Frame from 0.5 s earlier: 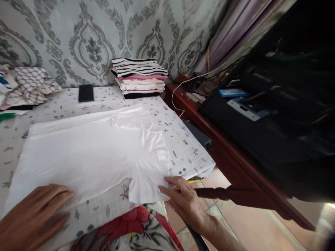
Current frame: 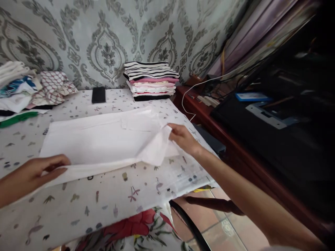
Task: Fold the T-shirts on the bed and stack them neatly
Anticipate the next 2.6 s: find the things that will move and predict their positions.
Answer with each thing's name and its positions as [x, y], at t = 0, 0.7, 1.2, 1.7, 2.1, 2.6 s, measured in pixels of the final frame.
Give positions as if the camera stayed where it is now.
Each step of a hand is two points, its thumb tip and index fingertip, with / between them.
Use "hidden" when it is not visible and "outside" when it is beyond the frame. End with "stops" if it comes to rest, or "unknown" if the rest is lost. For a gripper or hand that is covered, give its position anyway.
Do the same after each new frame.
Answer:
right hand: [161, 132]/[164, 136] [172, 131]/[167, 135] [174, 147]/[172, 139] [175, 146]/[172, 139] [169, 140]/[162, 135] [145, 136]/[141, 128]

